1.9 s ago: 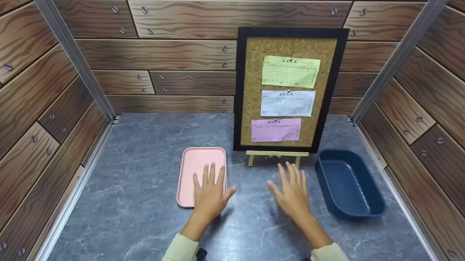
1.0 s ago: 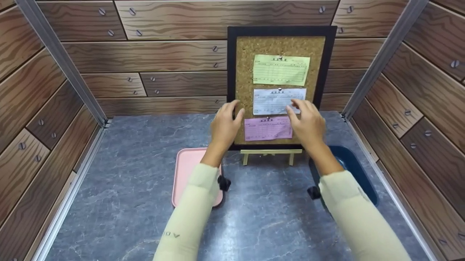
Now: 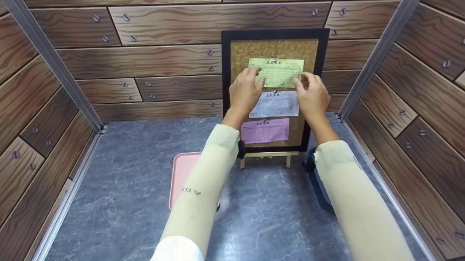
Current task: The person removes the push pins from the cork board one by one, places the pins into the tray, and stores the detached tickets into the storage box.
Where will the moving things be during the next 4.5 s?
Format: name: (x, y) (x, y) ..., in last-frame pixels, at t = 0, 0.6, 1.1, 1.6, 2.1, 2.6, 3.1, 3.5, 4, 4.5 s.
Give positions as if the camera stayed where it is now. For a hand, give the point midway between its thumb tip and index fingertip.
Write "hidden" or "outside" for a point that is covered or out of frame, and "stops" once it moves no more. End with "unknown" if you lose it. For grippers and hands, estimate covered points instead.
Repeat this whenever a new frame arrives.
left hand: (268, 78) (278, 67) stops

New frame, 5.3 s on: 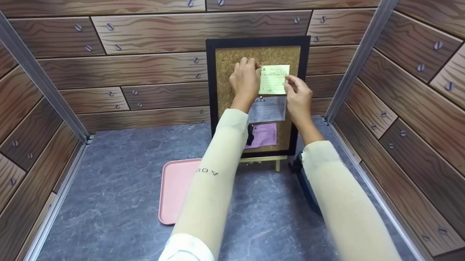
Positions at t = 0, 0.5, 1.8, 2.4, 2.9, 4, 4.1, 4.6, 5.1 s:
green paper ticket: (263, 80) (264, 79) (265, 80) (271, 85) (286, 101) (318, 140) (320, 144) (327, 164) (329, 172)
left hand: (265, 74) (266, 74) (257, 84) (232, 111) (213, 145) (199, 182) (199, 184) (197, 188) (196, 189)
right hand: (290, 85) (290, 86) (293, 85) (302, 93) (315, 113) (340, 157) (341, 161) (347, 179) (348, 185)

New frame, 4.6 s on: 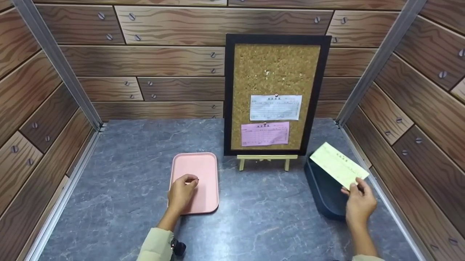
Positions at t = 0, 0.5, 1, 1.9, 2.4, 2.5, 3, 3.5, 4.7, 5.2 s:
green paper ticket: (339, 166) (341, 175) (337, 179) (329, 184) (323, 181) (323, 181) (323, 181) (323, 181) (323, 181) hidden
left hand: (205, 181) (205, 183) (205, 184) (203, 186) (210, 177) (212, 174) (225, 159) (237, 145) (264, 113) (275, 104)
right hand: (358, 183) (358, 189) (351, 188) (354, 189) (353, 183) (351, 180) (338, 165) (327, 151) (311, 118) (306, 110)

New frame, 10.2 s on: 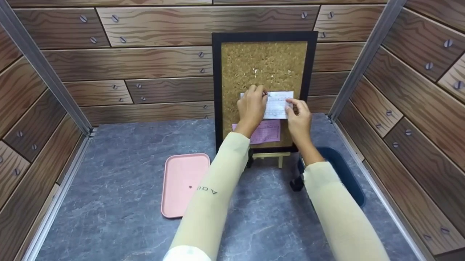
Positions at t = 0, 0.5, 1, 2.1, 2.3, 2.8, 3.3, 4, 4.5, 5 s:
white paper ticket: (268, 105) (268, 105) (268, 105) (269, 105) (269, 105) (269, 104) (268, 105) (284, 117) (306, 133) (324, 150)
left hand: (272, 99) (273, 99) (273, 98) (272, 97) (271, 98) (271, 100) (260, 117) (216, 153) (202, 168) (194, 181)
right hand: (291, 108) (291, 108) (291, 108) (292, 107) (291, 107) (292, 107) (293, 108) (311, 122) (332, 140) (348, 159)

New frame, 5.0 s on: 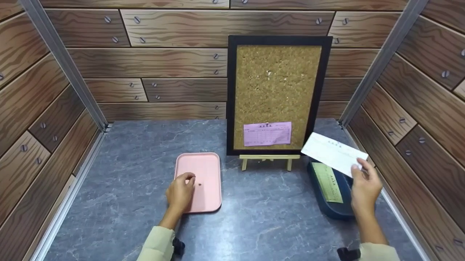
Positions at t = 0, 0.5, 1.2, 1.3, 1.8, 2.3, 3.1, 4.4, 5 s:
white paper ticket: (334, 154) (341, 169) (343, 172) (342, 173) (341, 177) (340, 180) (335, 188) stops
left hand: (203, 179) (200, 180) (203, 183) (203, 183) (203, 182) (203, 181) (220, 169) (258, 138) (266, 130)
right hand: (359, 165) (364, 179) (363, 181) (362, 181) (357, 182) (364, 182) (353, 172) (304, 141) (296, 135)

